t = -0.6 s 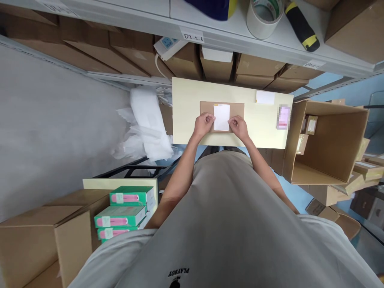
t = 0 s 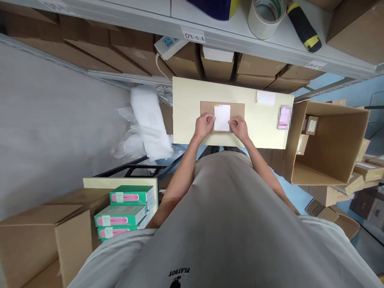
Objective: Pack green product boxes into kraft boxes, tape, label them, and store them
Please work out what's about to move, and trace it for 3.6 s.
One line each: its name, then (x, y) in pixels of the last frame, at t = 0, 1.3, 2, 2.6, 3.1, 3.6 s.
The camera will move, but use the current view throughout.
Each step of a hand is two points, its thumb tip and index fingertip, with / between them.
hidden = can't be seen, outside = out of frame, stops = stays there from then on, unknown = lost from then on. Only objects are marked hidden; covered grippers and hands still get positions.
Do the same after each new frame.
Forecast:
right hand: (228, 121)/(230, 125) (225, 124)/(229, 125) (226, 116)/(230, 120) (225, 120)/(223, 112) (217, 119)/(213, 108) (220, 124)/(220, 112)

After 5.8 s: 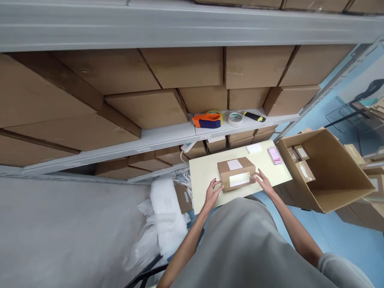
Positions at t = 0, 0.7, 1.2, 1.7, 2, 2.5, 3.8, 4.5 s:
sealed kraft box: (237, 174) (268, 179) (307, 175) (320, 174) (326, 169) (303, 151) stops
left hand: (222, 186)/(219, 178) (261, 178)/(257, 170) (324, 168)/(319, 160) (332, 163)/(327, 159) (333, 157)/(332, 154) (316, 159)/(313, 157) (276, 244)/(273, 238) outside
right hand: (253, 175)/(257, 168) (299, 186)/(292, 183) (351, 186)/(335, 184) (359, 182)/(348, 183) (358, 175)/(351, 178) (341, 174)/(335, 178) (278, 210)/(266, 207) outside

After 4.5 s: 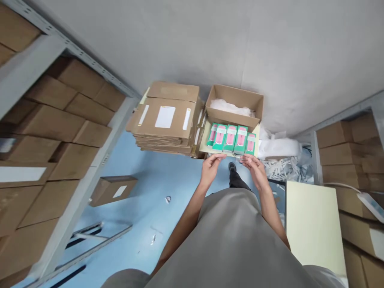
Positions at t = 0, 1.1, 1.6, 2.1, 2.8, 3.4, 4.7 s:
green product box: (251, 144) (244, 146) (243, 164) (278, 193) (315, 212) (336, 222) (341, 224)
left hand: (223, 157)/(225, 157) (217, 144)/(219, 148) (231, 172)/(230, 167) (281, 196)/(279, 185) unknown
right hand: (247, 158)/(244, 156) (237, 135)/(243, 132) (249, 156)/(256, 154) (300, 194)/(297, 197) (344, 234)/(319, 225) (357, 240)/(339, 230) (371, 245)/(365, 238)

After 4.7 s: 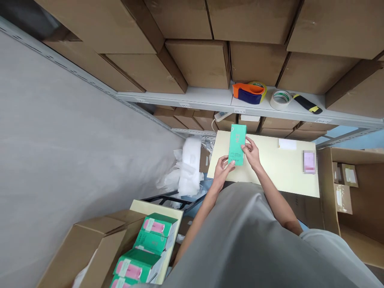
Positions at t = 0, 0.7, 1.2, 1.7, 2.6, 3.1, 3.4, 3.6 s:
right hand: (240, 145)/(243, 136) (239, 143)/(253, 130) (243, 144)/(249, 131) (241, 143)/(251, 131) (237, 145)/(251, 131) (243, 146)/(250, 133) (242, 143)/(249, 132) (245, 142)/(248, 136)

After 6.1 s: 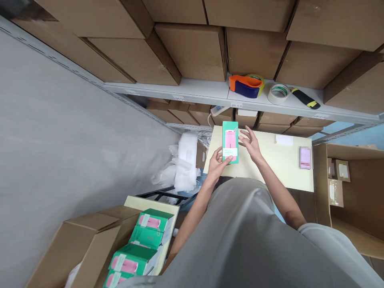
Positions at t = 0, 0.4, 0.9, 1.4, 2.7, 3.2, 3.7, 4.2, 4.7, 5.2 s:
green product box: (230, 142) (231, 142) (237, 143) (235, 143) (222, 138) stops
foldable kraft box with white labels: hidden hidden hidden hidden outside outside outside outside outside (79, 265)
left hand: (233, 156)/(224, 147) (235, 158)/(222, 145) (223, 156)/(226, 155) (229, 157)/(228, 153) (207, 161)/(204, 160) (138, 262)/(140, 260) outside outside outside outside
right hand: (240, 136)/(243, 125) (232, 138)/(243, 123) (243, 136)/(244, 127) (242, 139)/(241, 130) (216, 161)/(218, 161) (181, 211)/(186, 207) outside outside outside outside

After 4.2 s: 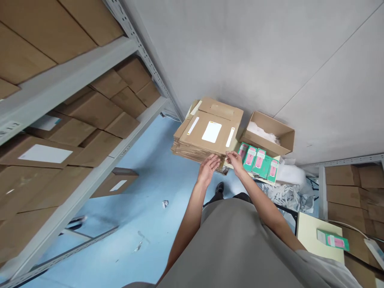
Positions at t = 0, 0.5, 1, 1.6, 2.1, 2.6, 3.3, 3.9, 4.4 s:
foldable kraft box with white labels: (211, 128) (217, 125) (296, 159) (361, 270) outside outside outside outside outside
left hand: (215, 157)/(214, 155) (204, 140)/(203, 138) (280, 160)/(278, 154) (375, 274)/(365, 260) outside outside/(371, 278) (355, 283)/(357, 279) outside outside
right hand: (224, 149)/(229, 155) (232, 158)/(238, 165) (298, 200)/(291, 200) outside outside outside outside outside outside

